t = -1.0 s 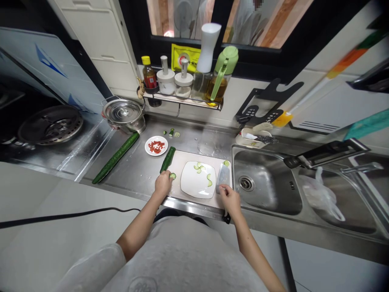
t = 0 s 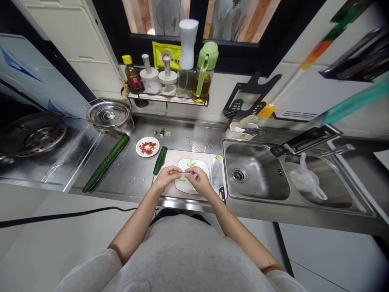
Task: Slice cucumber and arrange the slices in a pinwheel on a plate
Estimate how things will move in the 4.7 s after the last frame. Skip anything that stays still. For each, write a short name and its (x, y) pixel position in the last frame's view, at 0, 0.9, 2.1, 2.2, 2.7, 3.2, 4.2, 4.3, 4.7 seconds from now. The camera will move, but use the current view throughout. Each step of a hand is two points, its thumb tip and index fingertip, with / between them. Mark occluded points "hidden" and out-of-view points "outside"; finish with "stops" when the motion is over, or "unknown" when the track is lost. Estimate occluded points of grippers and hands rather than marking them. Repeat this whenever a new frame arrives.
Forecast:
thin cucumber slice: (183, 176) (188, 176) (202, 173) stops
left hand: (183, 174)/(181, 172) (189, 174)/(186, 168) (202, 175)/(201, 172) (202, 176)/(201, 172) stops
right hand: (187, 174)/(186, 173) (192, 175)/(193, 177) (205, 175)/(208, 176) (205, 175)/(208, 175) (206, 176)/(207, 175) (206, 176)/(207, 174) (206, 175)/(210, 174) (205, 175)/(209, 174) (208, 172)/(212, 174)

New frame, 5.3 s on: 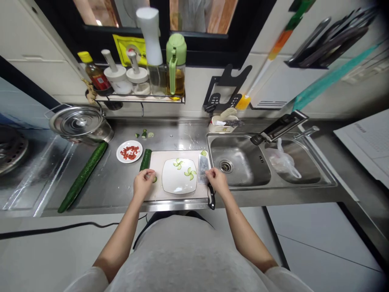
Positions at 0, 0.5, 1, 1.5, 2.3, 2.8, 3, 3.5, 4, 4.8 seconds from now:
thin cucumber slice: (154, 178) (154, 178) (153, 179) (153, 178) (162, 179) (170, 175) (171, 176) (172, 177) (174, 179) (178, 182)
left hand: (154, 173)/(154, 173) (149, 180)/(149, 177) (151, 179)/(150, 178) (151, 180)/(151, 178) (162, 180)/(159, 175) (167, 171)/(169, 170) (170, 173)/(169, 169) (172, 176)/(170, 168) (174, 177)/(172, 169) (176, 185)/(177, 180)
right hand: (207, 171)/(209, 175) (202, 173)/(202, 175) (194, 178)/(195, 180) (187, 182)/(187, 184) (166, 179)/(164, 177) (174, 174)/(173, 175) (174, 176)/(173, 177) (175, 178)/(175, 179) (177, 178)/(177, 180) (181, 186)/(181, 189)

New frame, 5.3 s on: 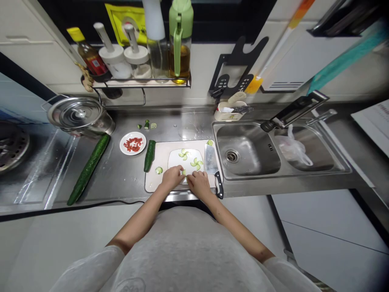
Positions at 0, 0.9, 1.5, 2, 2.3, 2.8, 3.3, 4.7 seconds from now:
thin cucumber slice: (159, 170) (159, 170) (159, 170) (159, 170) (159, 170) (159, 171) (159, 170) (174, 169)
left hand: (184, 175)/(183, 171) (182, 175)/(183, 171) (183, 175)/(182, 171) (174, 171)/(174, 169) (155, 172)/(155, 170) (159, 173)/(156, 170) (158, 172)/(158, 170) (175, 170)/(173, 158)
right hand: (188, 178)/(189, 179) (187, 179)/(188, 181) (187, 179)/(188, 181) (198, 172)/(195, 171) (214, 169)/(211, 166) (215, 171)/(211, 169) (209, 170)/(205, 169) (177, 166)/(175, 166)

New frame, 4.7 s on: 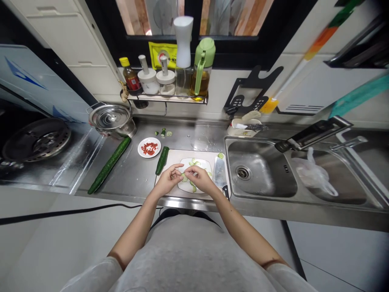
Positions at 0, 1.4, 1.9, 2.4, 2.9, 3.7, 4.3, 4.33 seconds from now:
thin cucumber slice: (184, 175) (193, 177) (193, 181) (193, 183) stops
left hand: (184, 176)/(184, 165) (192, 175)/(188, 170) (191, 183)/(190, 181) (191, 185)/(191, 183) (190, 184)/(191, 182) (189, 183)/(188, 182) (178, 177)/(178, 176) (176, 176)/(176, 176)
right hand: (187, 173)/(185, 173) (195, 174)/(197, 175) (195, 182)/(196, 182) (195, 183)/(196, 183) (197, 183)/(196, 183) (199, 181)/(201, 181) (219, 170)/(221, 173) (224, 169)/(225, 172)

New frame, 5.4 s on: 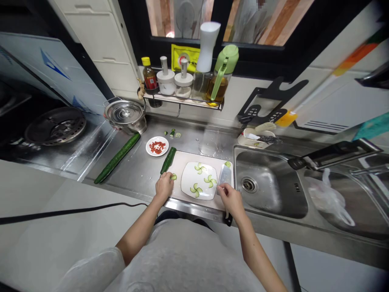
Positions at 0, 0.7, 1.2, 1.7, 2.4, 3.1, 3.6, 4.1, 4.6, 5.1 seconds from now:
thin cucumber slice: (174, 177) (186, 181) (188, 178) (188, 177) (189, 174) stops
left hand: (171, 180)/(173, 178) (187, 181)/(184, 174) (188, 174)/(185, 174) (189, 177)/(186, 171) (189, 173)/(186, 167) (188, 173)/(186, 167) (185, 174)/(188, 169) stops
right hand: (219, 186)/(218, 189) (194, 181)/(192, 178) (193, 178)/(191, 180) (192, 179)/(191, 181) (191, 176)/(191, 178) (190, 176)/(191, 177) (189, 177)/(190, 181) (189, 177)/(190, 180) (189, 177)/(190, 179) (191, 174)/(191, 172)

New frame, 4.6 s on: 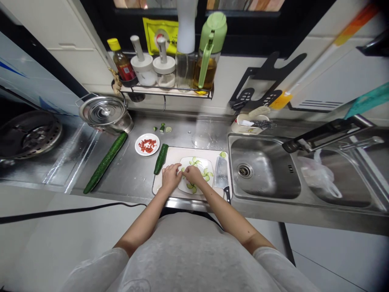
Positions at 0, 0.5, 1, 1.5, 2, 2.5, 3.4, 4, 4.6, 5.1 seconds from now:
left hand: (180, 171)/(181, 166) (181, 170)/(182, 167) (181, 171)/(181, 169) (181, 172)/(180, 168) (180, 169)/(182, 168) (182, 170)/(182, 170) (181, 170)/(181, 169) (163, 171)/(163, 169) (167, 177)/(167, 174) (167, 178)/(168, 173)
right hand: (185, 173)/(186, 176) (186, 170)/(186, 168) (185, 171)/(181, 169) (185, 168)/(184, 168) (187, 170)/(187, 170) (185, 174)/(186, 175) (185, 174)/(186, 174) (198, 171)/(196, 172) (200, 178)/(198, 180) (199, 180)/(198, 182)

